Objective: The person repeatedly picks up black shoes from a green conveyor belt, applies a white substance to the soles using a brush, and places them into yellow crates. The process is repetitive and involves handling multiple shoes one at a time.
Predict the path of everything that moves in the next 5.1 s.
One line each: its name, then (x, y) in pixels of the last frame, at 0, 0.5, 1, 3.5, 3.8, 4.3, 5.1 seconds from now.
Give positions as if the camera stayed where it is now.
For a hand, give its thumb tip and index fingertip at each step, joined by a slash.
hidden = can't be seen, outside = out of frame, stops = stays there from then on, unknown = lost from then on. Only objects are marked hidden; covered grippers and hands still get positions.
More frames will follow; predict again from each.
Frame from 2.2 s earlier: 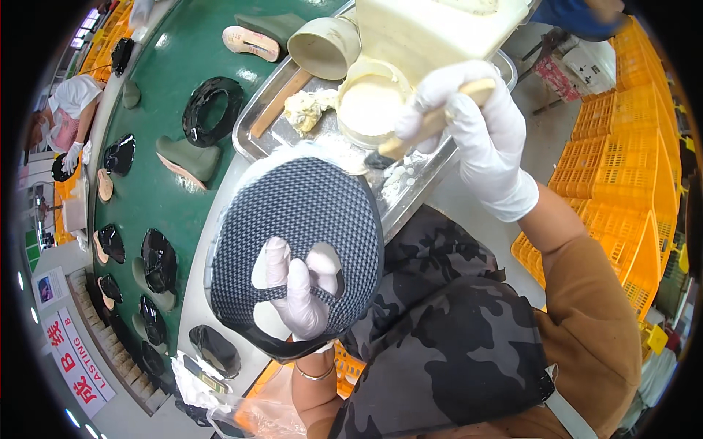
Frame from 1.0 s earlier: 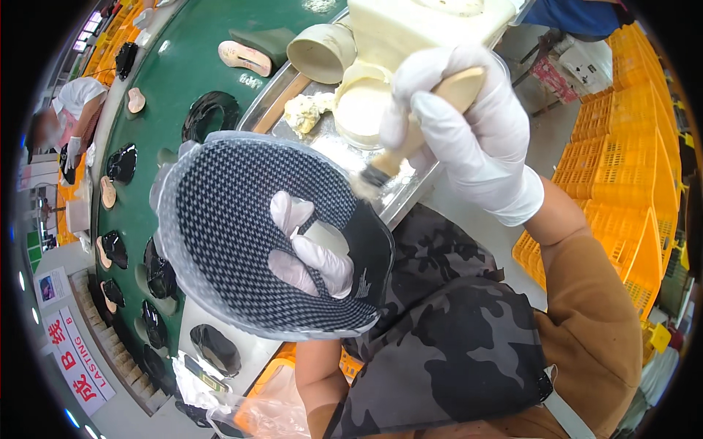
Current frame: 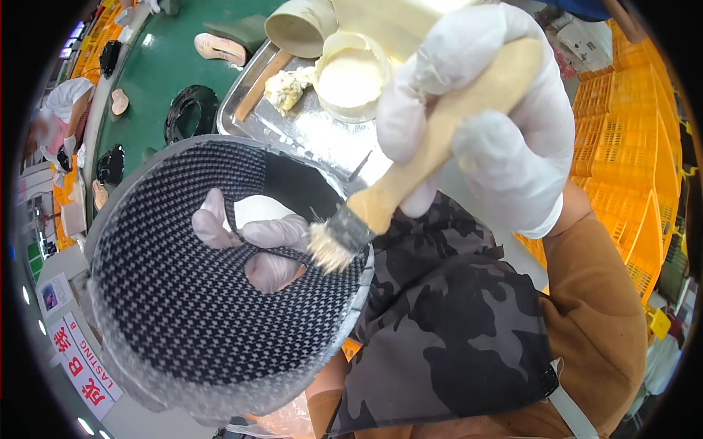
wooden glue brush: (423, 159) (422, 186) (359, 58) (342, 73) (341, 103) (343, 80) (352, 67)
black shoe upper with houndstooth lining: (228, 274) (223, 285) (228, 227) (222, 46) stops
black shoe upper with houndstooth lining: hidden hidden hidden (198, 345) (233, 295) (317, 241) (314, 246)
left hand: (246, 231)/(222, 239) (237, 247)/(221, 251) (248, 222)/(210, 197) (190, 355)/(182, 341) (219, 310)/(217, 281) (292, 240)/(319, 213) (294, 250)/(307, 217)
right hand: (452, 143)/(433, 69) (434, 176)/(444, 116) (354, 53)/(373, 5) (342, 73)/(336, 57) (349, 108)/(338, 96) (340, 84)/(321, 63) (327, 105)/(320, 83)

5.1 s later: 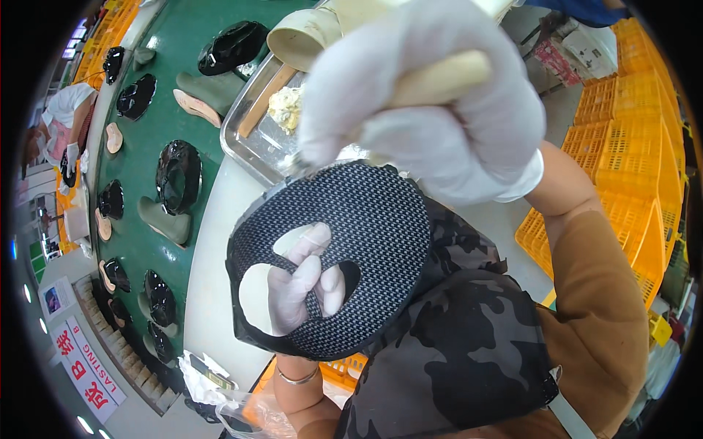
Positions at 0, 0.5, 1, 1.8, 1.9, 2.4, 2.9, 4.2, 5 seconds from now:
wooden glue brush: (401, 97) (451, 121) (459, 113) (449, 79) (441, 101) (440, 149) (466, 169) (460, 21) outside
black shoe upper with houndstooth lining: (327, 259) (305, 254) (298, 242) (291, 241) (277, 245) (276, 274) (303, 285) (248, 184) outside
left hand: (308, 263)/(321, 230) (295, 273)/(282, 234) (305, 273)/(268, 232) (312, 246)/(284, 235) (304, 245)/(271, 235) (318, 239)/(289, 243) (319, 244)/(300, 242) (259, 210)/(227, 189) outside
right hand: (376, 138)/(362, 109) (498, 99)/(452, 80) (509, 68)/(471, 59) (467, 55)/(454, 35) (439, 72)/(434, 52) (426, 130)/(429, 106) (449, 183)/(457, 136) outside (409, 8)/outside

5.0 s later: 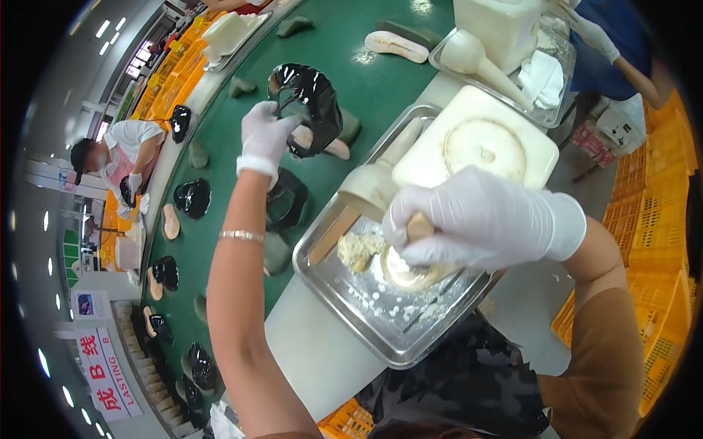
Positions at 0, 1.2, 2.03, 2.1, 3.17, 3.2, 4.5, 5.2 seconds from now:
wooden glue brush: (417, 233) (435, 226) (414, 144) (422, 141) (376, 257) (373, 264) (418, 298) (418, 298)
black shoe upper with houndstooth lining: (308, 108) (303, 138) stops
left hand: (296, 118)/(286, 106) (250, 386)/(245, 374) outside outside (343, 404)/(342, 406) (342, 403)/(341, 405) outside (341, 429)/(335, 428)
right hand: (413, 255)/(412, 235) (453, 186)/(434, 174) (394, 98)/(386, 90) (402, 94)/(395, 85) (355, 225)/(364, 211) (356, 234)/(363, 219) (319, 400)/(295, 385) (326, 386)/(308, 375)

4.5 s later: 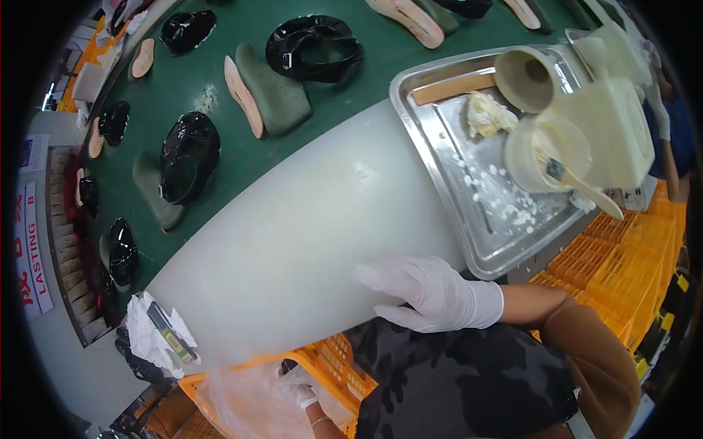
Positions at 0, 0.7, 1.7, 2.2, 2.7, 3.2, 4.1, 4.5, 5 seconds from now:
wooden glue brush: (579, 184) (579, 184) (579, 184) (579, 184) (579, 184) (579, 184) (579, 184) (580, 204) (629, 193)
black shoe upper with houndstooth lining: (289, 368) hidden hidden hidden outside (540, 362) (480, 350) (481, 307) (545, 266)
left hand: (289, 372)/(283, 368) (294, 350)/(284, 348) (296, 293)/(267, 277) outside outside (392, 362)/(358, 328) (401, 325)/(414, 294) (399, 307)/(409, 264) (464, 254)/(478, 231)
right hand: (387, 304)/(369, 273) (388, 283)/(366, 260) (306, 399)/(275, 380) (298, 364)/(293, 359) (317, 384)/(283, 351) (461, 354)/(431, 333) (586, 204)/(589, 180) (593, 214)/(593, 196) (636, 204)/(633, 176)

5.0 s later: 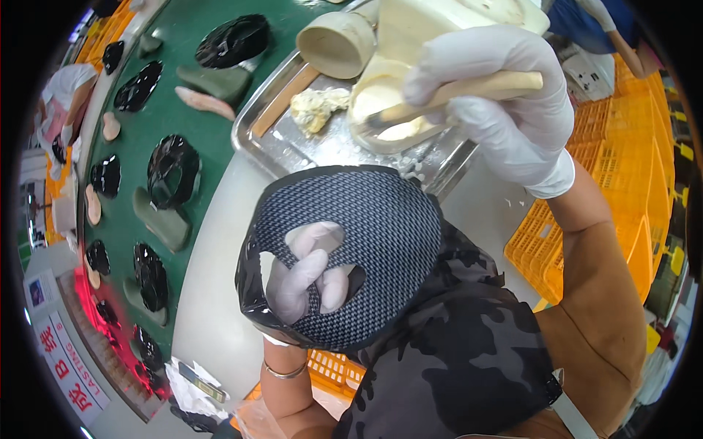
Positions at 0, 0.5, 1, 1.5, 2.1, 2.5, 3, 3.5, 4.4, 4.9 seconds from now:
wooden glue brush: (450, 97) (454, 93) (469, 99) (465, 112) (458, 117) (446, 106) (437, 140) (427, 163) (492, 219) (458, 181)
black shoe upper with houndstooth lining: (338, 257) (359, 247) (328, 253) (306, 238) (306, 234) (285, 242) (279, 225) (264, 226) (256, 269) (271, 263)
left hand: (312, 256)/(331, 226) (346, 234)/(363, 221) (316, 259)/(324, 230) (303, 265)/(292, 229) (308, 271)/(281, 234) (320, 258)/(276, 232) (311, 218)/(278, 190) (294, 221)/(266, 200) (292, 247)/(257, 218) (304, 246)/(292, 248)
right hand: (454, 109)/(427, 72) (433, 125)/(435, 96) (478, 94)/(458, 65) (503, 82)/(486, 66) (502, 76)/(480, 63) (493, 73)/(481, 50) (436, 122)/(442, 81) (415, 167)/(424, 126) (501, 226)/(509, 164) (458, 172)/(466, 132)

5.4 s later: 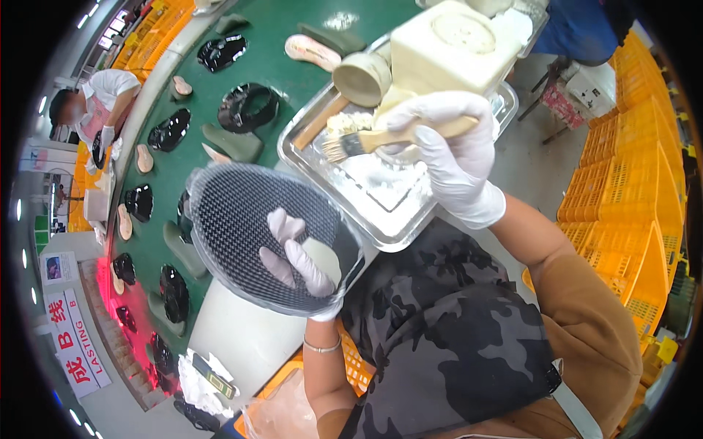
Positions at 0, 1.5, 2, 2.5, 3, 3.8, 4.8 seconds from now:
wooden glue brush: (398, 136) (457, 103) (457, 103) hidden hidden hidden hidden
black shoe upper with houndstooth lining: (277, 238) (332, 45) (337, 41) (337, 41) hidden hidden hidden
left hand: (288, 252)/(260, 237) (320, 50)/(314, 33) (344, 269)/(312, 274) (364, 265)/(326, 271) (548, 381)/(542, 384) (572, 394)/(569, 391) (591, 367)/(591, 364)
right hand: (415, 132)/(429, 108) (589, 28)/(583, 14) (452, 64)/(423, 43) (422, 85)/(404, 74) (468, 343)/(455, 354) outside outside

